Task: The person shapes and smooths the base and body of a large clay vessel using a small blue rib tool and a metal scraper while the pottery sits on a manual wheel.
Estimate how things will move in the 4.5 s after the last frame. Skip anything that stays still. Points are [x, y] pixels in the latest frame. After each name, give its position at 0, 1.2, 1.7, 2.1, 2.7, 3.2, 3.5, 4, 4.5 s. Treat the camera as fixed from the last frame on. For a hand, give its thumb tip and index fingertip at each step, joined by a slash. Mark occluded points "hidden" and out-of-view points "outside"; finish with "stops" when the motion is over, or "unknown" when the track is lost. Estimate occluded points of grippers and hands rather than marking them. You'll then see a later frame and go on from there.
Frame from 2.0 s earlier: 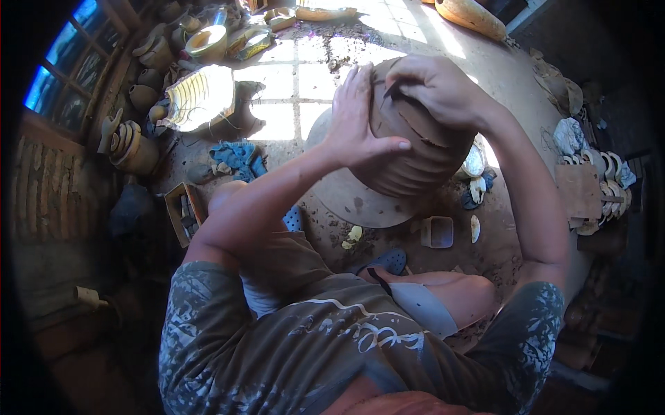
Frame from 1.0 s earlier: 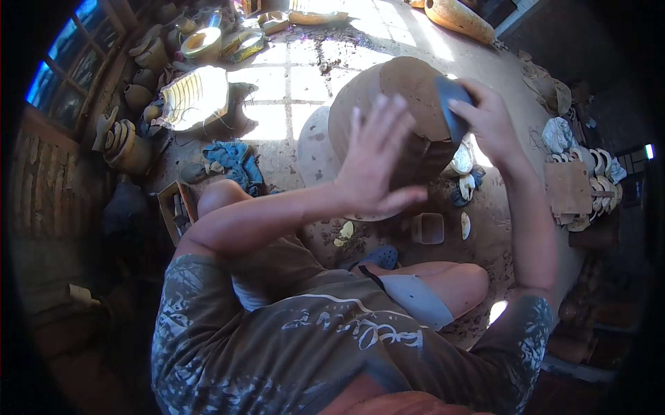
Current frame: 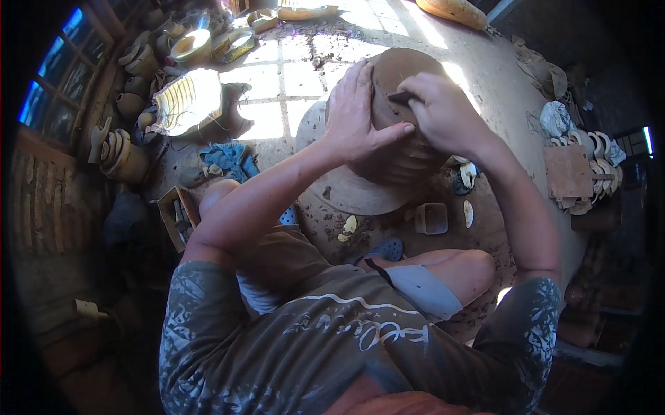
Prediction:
flat blue rib tool: [401, 96] [385, 48] [383, 97] [413, 68] [386, 114] [369, 57] [397, 123] [372, 49] [420, 107]
left hand: [408, 131]/[368, 63] [412, 146]/[359, 79] [371, 118]/[361, 55] [363, 98]/[331, 52] [378, 134]/[358, 59] [403, 153]/[355, 74] [378, 133]/[355, 58] [406, 154]/[356, 77] [362, 106]/[338, 50]
right hand: [418, 97]/[402, 88] [402, 52]/[392, 38] [408, 90]/[393, 86] [429, 72]/[405, 64] [415, 104]/[394, 98] [393, 57]/[378, 50] [417, 109]/[402, 107] [392, 51]/[380, 41] [445, 103]/[428, 98]

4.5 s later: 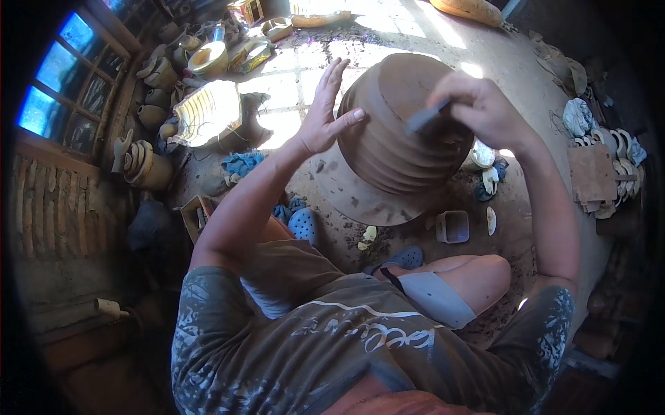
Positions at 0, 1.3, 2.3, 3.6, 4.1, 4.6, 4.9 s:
large ribbed clay vessel: [407, 124] [385, 120] [409, 125] [402, 119] [401, 122] [407, 123] [401, 122]
flat blue rib tool: [426, 117] [468, 202] [511, 169] [467, 117] [465, 113] [479, 99] [464, 110]
round manual pottery wheel: [372, 195] [372, 200] [386, 204] [382, 199] stops
left hand: [367, 119]/[342, 61] [353, 199]/[338, 165] [303, 120]/[295, 82] [444, 148]/[443, 105] [433, 142]/[429, 94] [427, 148]/[438, 95] [423, 141]/[430, 94]
right hand: [453, 111]/[434, 107] [470, 205]/[469, 200] [501, 180]/[497, 171] [470, 138]/[469, 134] [470, 134]/[467, 126] [480, 120]/[478, 115] [468, 133]/[467, 121]

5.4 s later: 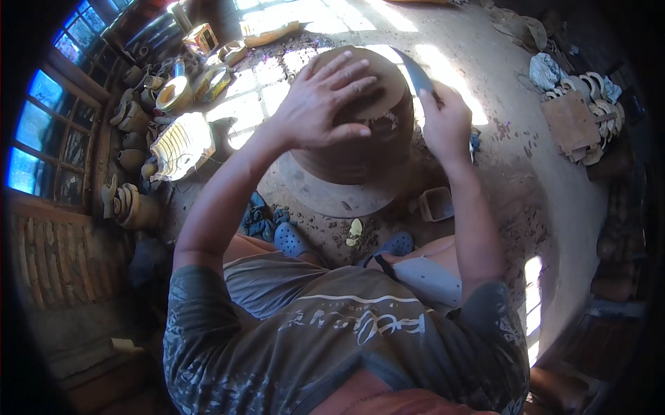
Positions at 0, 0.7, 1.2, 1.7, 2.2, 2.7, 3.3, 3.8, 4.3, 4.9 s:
flat blue rib tool: [416, 75] [421, 84] [403, 84] [413, 89] [401, 97] [413, 82] [414, 86] [406, 94] [382, 103] [413, 91]
left hand: [369, 130]/[373, 76] [374, 129]/[376, 83] [389, 123]/[378, 86] [396, 134]/[385, 87] [384, 134]/[371, 84] [368, 136]/[369, 83] [369, 139]/[367, 87] [377, 130]/[367, 85] [387, 122]/[369, 83] [355, 140]/[330, 78]
right hand: [422, 91]/[423, 93] [418, 106]/[416, 104] [409, 105]/[411, 99] [416, 110]/[416, 103] [410, 117]/[408, 107] [418, 101]/[418, 96] [419, 107]/[418, 101] [412, 117]/[413, 114] [394, 123]/[393, 110] [412, 114]/[412, 108]

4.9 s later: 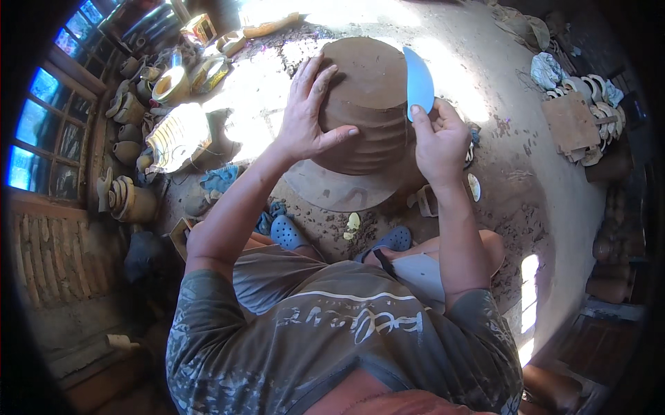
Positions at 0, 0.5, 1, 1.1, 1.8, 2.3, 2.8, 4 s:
large ribbed clay vessel: [362, 106] [352, 104] [334, 105] [331, 106] [332, 109] [336, 108] [346, 106] [395, 112]
flat blue rib tool: [419, 83] [410, 89] [406, 89] [401, 90] [400, 45] [345, 30] [320, 67] [418, 194]
round manual pottery wheel: [348, 187] [348, 185] [338, 180] [339, 182] [352, 181] [354, 180] [352, 184] [357, 177]
left hand: [358, 131]/[334, 66] [383, 129]/[333, 77] [397, 191]/[393, 133] [391, 191]/[385, 140] [342, 106]/[316, 82] [386, 147]/[311, 96] [352, 145]/[302, 75] [385, 222]/[417, 188]
right hand: [417, 106]/[417, 100] [412, 108]/[413, 98] [405, 109]/[408, 100] [399, 109]/[404, 101] [399, 53]/[389, 46] [352, 34]/[343, 23] [324, 68]/[313, 67] [427, 202]/[422, 194]

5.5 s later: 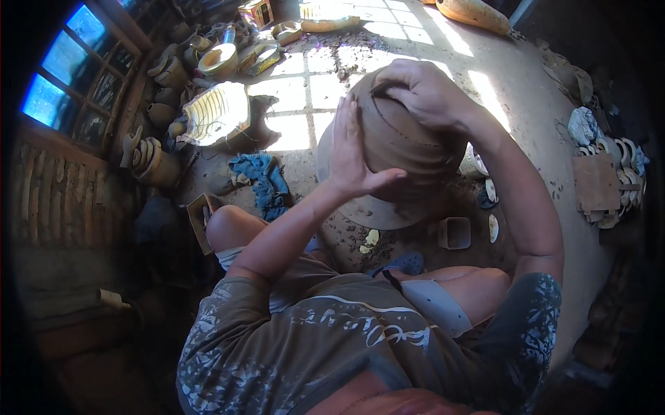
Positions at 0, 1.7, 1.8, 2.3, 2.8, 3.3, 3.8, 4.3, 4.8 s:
large ribbed clay vessel: [403, 135] [404, 130] [404, 130] [391, 122] [393, 130] [409, 142] [409, 131] [409, 131] [378, 111]
flat blue rib tool: [387, 89] [460, 207] [460, 206] [463, 207] [466, 200] [466, 207] [451, 208] [414, 264] [472, 244]
round manual pottery wheel: [380, 203] [397, 205] [400, 208] [383, 202] [378, 201] [361, 202] [381, 191] stops
left hand: [403, 178]/[353, 103] [374, 212]/[365, 189] [342, 145]/[324, 119] [364, 192]/[340, 171] [387, 221]/[383, 196] [397, 251]/[404, 224] [343, 170]/[336, 174] [422, 245]/[419, 241] [370, 94]/[335, 65]
right hand: [387, 90]/[379, 86] [462, 213]/[457, 205] [463, 213]/[458, 206] [465, 211]/[462, 202] [469, 203]/[465, 197] [469, 210]/[464, 203] [459, 215]/[455, 205] [423, 266]/[423, 248] [475, 241]/[474, 236]

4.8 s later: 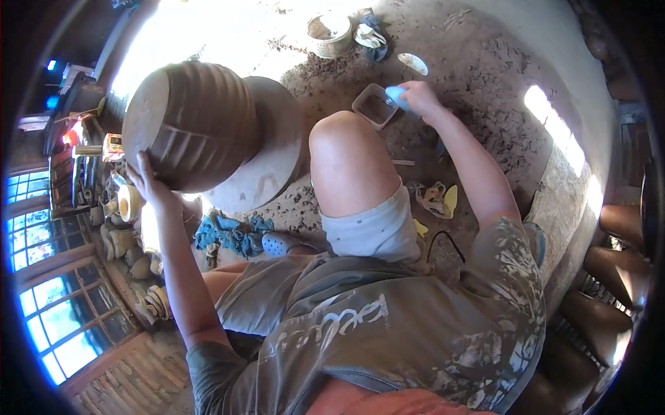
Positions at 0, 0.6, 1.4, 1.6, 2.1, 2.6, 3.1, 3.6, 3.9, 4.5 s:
large ribbed clay vessel: [190, 127] [187, 138] [203, 113] [204, 113] [205, 111] [206, 111] [201, 111] [202, 110] [204, 112] hidden
flat blue rib tool: [398, 98] [367, 78] [284, 41] [187, 118] [181, 135] [186, 140] [174, 131] [200, 151] [198, 145] [183, 135]
left hand: [143, 153]/[132, 155] [125, 189]/[135, 173] [198, 133]/[132, 150] [203, 129]/[134, 145] [205, 130]/[138, 144] [206, 128]/[138, 145] [207, 130]/[132, 150] [212, 139]/[130, 152] [212, 142]/[133, 150] unknown
right hand: [396, 93]/[394, 90] [379, 107]/[376, 109] [284, 45]/[268, 35] [204, 106]/[182, 115] [194, 125]/[175, 133] [197, 130]/[178, 137] [183, 121]/[167, 130] [214, 142]/[191, 148] [215, 137]/[187, 145] [196, 122]/[176, 132]

